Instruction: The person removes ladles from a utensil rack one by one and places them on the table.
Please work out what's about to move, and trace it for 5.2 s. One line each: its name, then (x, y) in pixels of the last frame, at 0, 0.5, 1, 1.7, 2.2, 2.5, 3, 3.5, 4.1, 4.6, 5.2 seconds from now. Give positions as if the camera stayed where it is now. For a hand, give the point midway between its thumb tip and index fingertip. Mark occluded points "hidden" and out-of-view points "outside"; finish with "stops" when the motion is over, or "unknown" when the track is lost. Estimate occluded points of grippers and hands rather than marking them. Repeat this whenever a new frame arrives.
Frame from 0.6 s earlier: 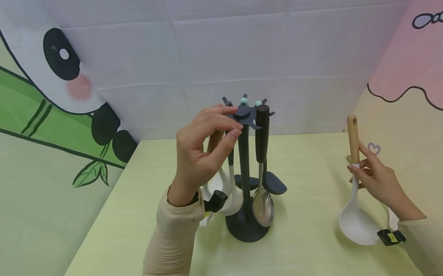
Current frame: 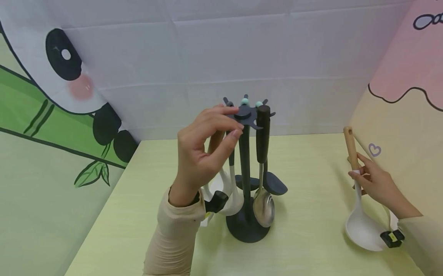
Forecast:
white ladle with wooden handle: (358, 192) (361, 195) (361, 199) (360, 202) (360, 204) (360, 207) (361, 209) (361, 203) (363, 205) (368, 204) (368, 204)
right hand: (345, 162) (345, 167) (344, 168) (340, 170) (338, 174) (339, 180) (339, 183) (337, 183) (340, 185) (342, 170) (309, 151)

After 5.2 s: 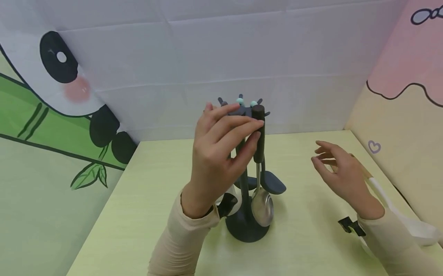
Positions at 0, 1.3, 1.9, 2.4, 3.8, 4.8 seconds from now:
steel ladle with black handle: (259, 170) (260, 169) (260, 172) (259, 173) (261, 176) (265, 178)
left hand: (251, 130) (254, 130) (250, 132) (243, 134) (236, 135) (236, 135)
right hand: (307, 152) (249, 179) (250, 182) (250, 183) (253, 187) (257, 189)

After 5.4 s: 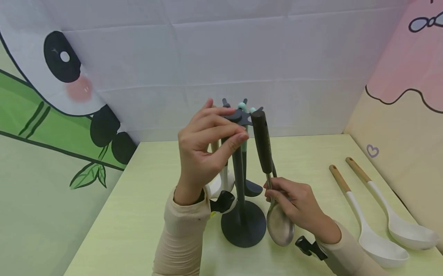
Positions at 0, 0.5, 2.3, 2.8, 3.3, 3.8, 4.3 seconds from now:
steel ladle with black handle: (269, 180) (274, 177) (311, 181) (321, 185) (325, 189) (326, 191) (325, 193)
dark utensil rack: (239, 179) hidden (230, 188) stops
right hand: (261, 191) (264, 189) (300, 189) (309, 188) stops

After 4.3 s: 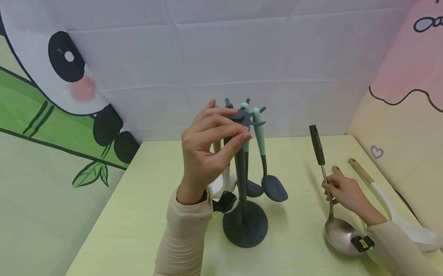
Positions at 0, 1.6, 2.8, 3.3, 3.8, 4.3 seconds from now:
steel ladle with black handle: (328, 188) (322, 202) (327, 196) (327, 198) (326, 199) (322, 195)
dark utensil rack: (242, 179) (232, 188) (239, 178) stops
left hand: (239, 135) (232, 143) (239, 136) (240, 136) (240, 136) (245, 128)
right hand: (315, 184) (315, 195) (319, 192) (319, 194) (317, 194) (312, 164)

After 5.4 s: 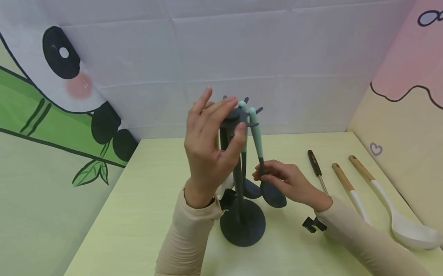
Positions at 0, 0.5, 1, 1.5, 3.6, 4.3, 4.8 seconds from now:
dark ladle with mint handle: (261, 159) (265, 155) (267, 156) (272, 157) (300, 175) (300, 182) (301, 186)
dark utensil rack: (238, 179) (240, 172) (240, 174) (236, 175) (224, 176) stops
left hand: (231, 113) (228, 111) (223, 112) (212, 112) (193, 107) stops
right hand: (254, 175) (256, 173) (258, 173) (263, 173) (291, 179) (291, 183) (292, 186)

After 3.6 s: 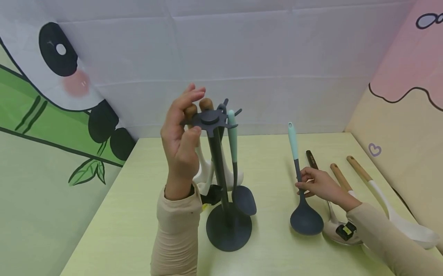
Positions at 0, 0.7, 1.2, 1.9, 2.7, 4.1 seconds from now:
dark ladle with mint handle: (299, 179) (299, 186) (300, 190) (303, 193) (304, 196) (297, 202)
dark utensil rack: (221, 182) (221, 183) (221, 183) (222, 183) (223, 184) (208, 200)
right hand: (290, 182) (290, 187) (291, 190) (294, 194) (295, 196) (235, 181)

